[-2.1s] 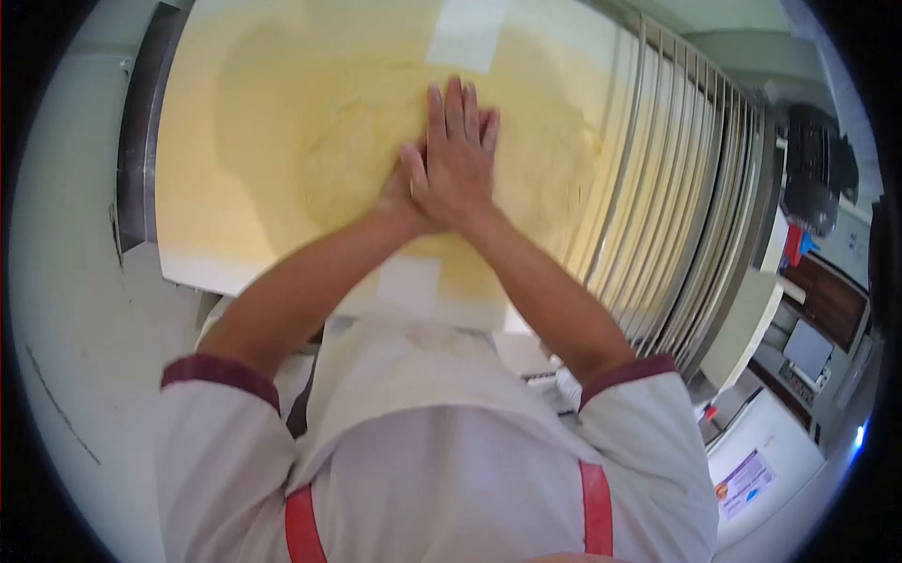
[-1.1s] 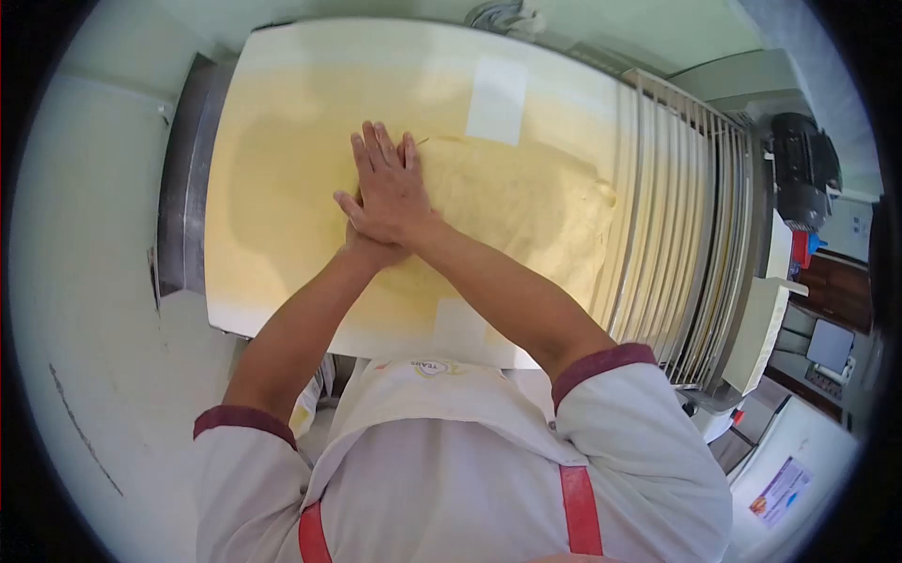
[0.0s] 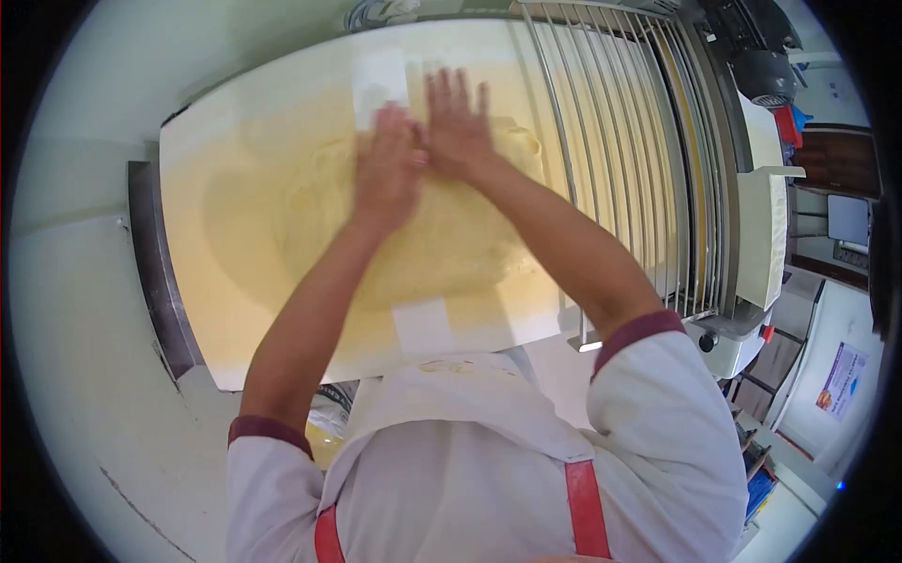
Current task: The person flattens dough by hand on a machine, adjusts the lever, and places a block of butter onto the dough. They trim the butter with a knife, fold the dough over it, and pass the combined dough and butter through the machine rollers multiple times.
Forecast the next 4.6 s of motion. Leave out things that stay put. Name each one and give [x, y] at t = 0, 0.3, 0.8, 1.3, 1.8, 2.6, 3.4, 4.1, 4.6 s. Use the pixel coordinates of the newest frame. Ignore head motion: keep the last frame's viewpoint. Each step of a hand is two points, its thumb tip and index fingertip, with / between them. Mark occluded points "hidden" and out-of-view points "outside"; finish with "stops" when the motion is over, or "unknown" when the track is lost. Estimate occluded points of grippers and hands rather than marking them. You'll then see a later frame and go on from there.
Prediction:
pale yellow dough slab: [416, 214] [421, 207] [445, 209] [453, 216] [414, 217] [403, 227] [393, 220] [424, 251] [509, 230]
right hand: [419, 117]/[439, 72] [479, 120]/[494, 81] [497, 176]/[513, 133] [541, 235]/[546, 221] [545, 217]/[546, 219] [480, 192]/[493, 148] [495, 225]/[505, 191] [608, 346]/[626, 311] [807, 337]/[813, 325]

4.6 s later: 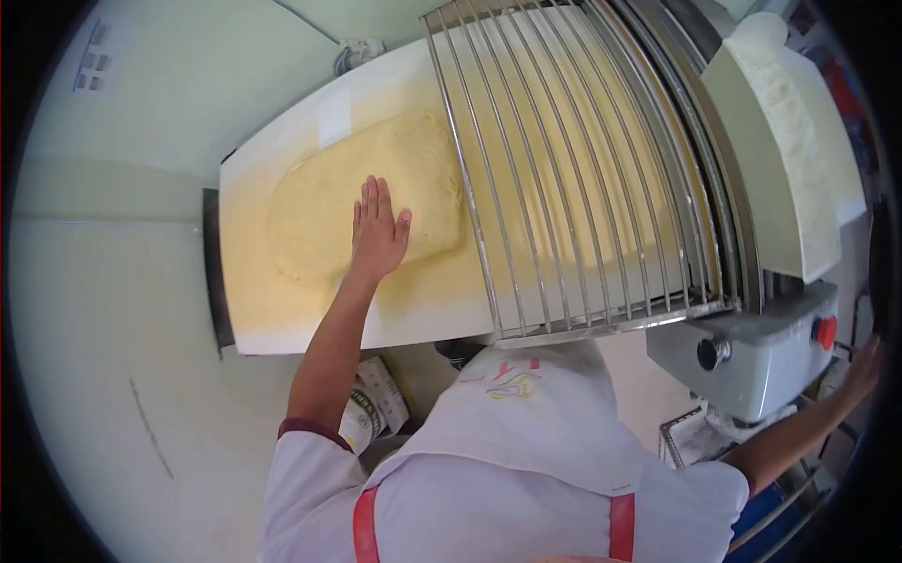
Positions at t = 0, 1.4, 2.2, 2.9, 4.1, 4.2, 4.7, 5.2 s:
pale yellow dough slab: [369, 200] hidden [559, 86] stops
gray sheeter adjustment lever: hidden [742, 400] [761, 407] [762, 408] [746, 404] stops
left hand: [401, 214]/[376, 181] [746, 388]/[742, 389] [753, 405]/[749, 395] [755, 404]/[746, 396] [745, 393]/[733, 398] [747, 392]/[733, 397] [712, 436]/[690, 442] [585, 457]/[569, 454]

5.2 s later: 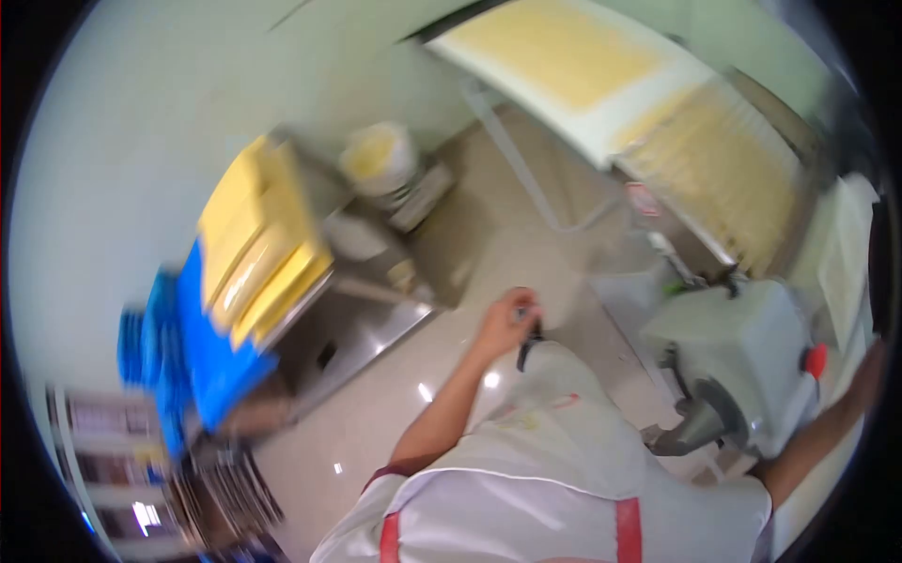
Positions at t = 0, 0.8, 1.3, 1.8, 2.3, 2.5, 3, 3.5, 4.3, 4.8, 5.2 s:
pale yellow dough slab: [728, 264] [728, 264] [632, 87] [565, 51] [523, 16] [524, 21] [530, 24] [539, 23] [533, 26] stops
left hand: [539, 311]/[533, 296] [474, 72]/[476, 71] [527, 39]/[506, 31] [499, 25]/[475, 18] [489, 6]/[482, 6] [489, 18]/[485, 16] [482, 28]/[480, 26] [521, 4]/[518, 5] [501, 8]/[498, 8] [499, 12]/[495, 10] [488, 24]/[483, 19]

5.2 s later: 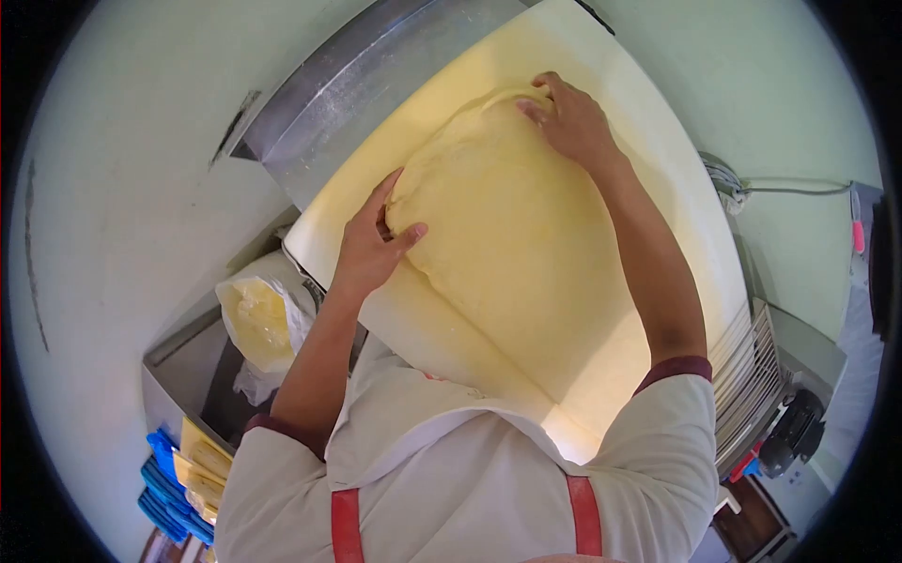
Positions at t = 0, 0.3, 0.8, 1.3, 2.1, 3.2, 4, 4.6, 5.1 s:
pale yellow dough slab: [543, 274] [545, 285] [548, 286] [544, 285] [560, 279] [594, 302] [627, 342] [635, 347] [642, 369]
left hand: [420, 220]/[402, 170] [424, 220]/[399, 186] [386, 204]/[373, 181] [404, 221]/[397, 195] [445, 301]/[427, 312] [554, 298]/[587, 246] [557, 304]/[593, 258] [678, 349]/[695, 335] [700, 377]/[702, 375]
right hand: [521, 100]/[540, 86] [517, 101]/[540, 94] [558, 100]/[566, 96] [598, 131]/[598, 118] [572, 132]/[589, 133] [650, 233]/[658, 236] [699, 331]/[701, 331] [695, 379]/[707, 396] [692, 391]/[693, 400]

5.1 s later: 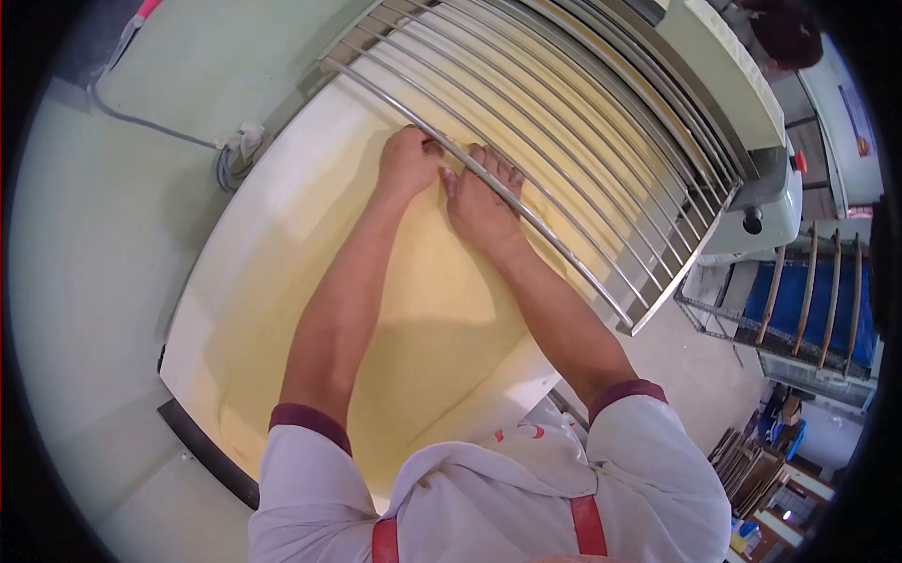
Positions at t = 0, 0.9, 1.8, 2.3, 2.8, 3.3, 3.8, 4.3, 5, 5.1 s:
pale yellow dough slab: [402, 303] [411, 317] [434, 343] [413, 349] [410, 337] [397, 338] [365, 373] [373, 353] [322, 396] [315, 407]
left hand: [437, 147]/[439, 137] [473, 177]/[488, 158] [534, 230]/[552, 208] [542, 255]/[551, 219] [552, 246]/[554, 226] [529, 259]/[536, 224] [260, 266]/[279, 250] [331, 205]/[365, 189] [248, 326]/[269, 301] [235, 346]/[253, 320]
right hand: [446, 175]/[474, 153] [492, 207]/[521, 178] [553, 235]/[553, 216] [548, 333]/[575, 296] [566, 258]/[581, 232] [558, 269]/[575, 243] [499, 366]/[536, 340] [503, 348]/[532, 323] [389, 442]/[427, 419] [383, 451]/[416, 440]

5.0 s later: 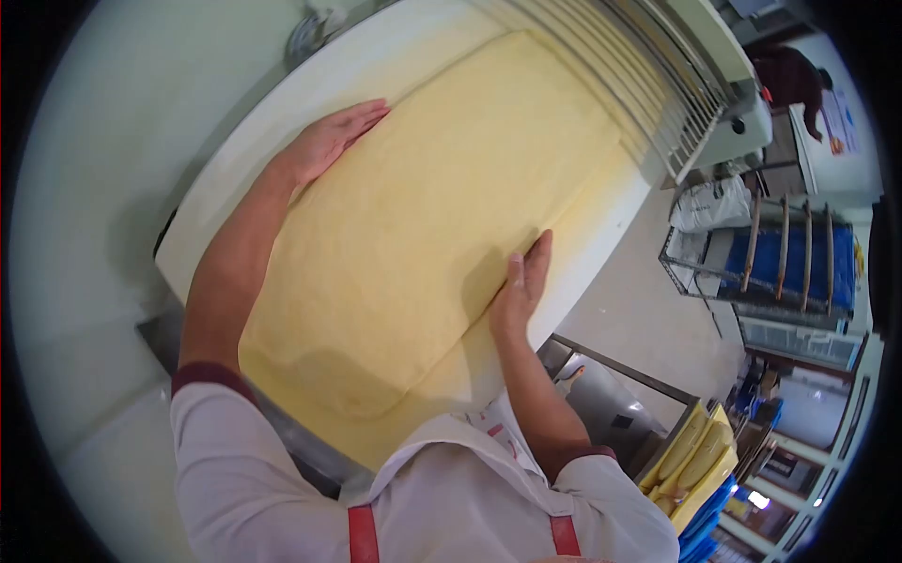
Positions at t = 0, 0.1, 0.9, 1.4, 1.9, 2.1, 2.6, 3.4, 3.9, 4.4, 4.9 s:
pale yellow dough slab: [430, 211] [420, 225] [389, 267] [375, 272] [456, 220] [466, 198] [434, 211] [376, 258] [383, 256] [408, 266] [382, 297]
left hand: [365, 115]/[384, 107] [336, 140]/[356, 126] [273, 268]/[285, 258] [251, 304]/[257, 294] [382, 113]/[373, 103] [440, 105]/[420, 96] [383, 153]/[383, 150] [243, 258]/[250, 251] [328, 410]/[297, 408] [308, 402]/[297, 404] [338, 419]/[329, 423]
right hand: [512, 256]/[545, 233] [497, 282]/[540, 254] [375, 383]/[397, 343] [366, 413]/[382, 363] [550, 220]/[587, 202] [544, 210]/[571, 194] [481, 259]/[506, 233] [410, 468]/[383, 454] [325, 191]/[315, 174] [270, 368]/[242, 370] [267, 376]/[255, 363]

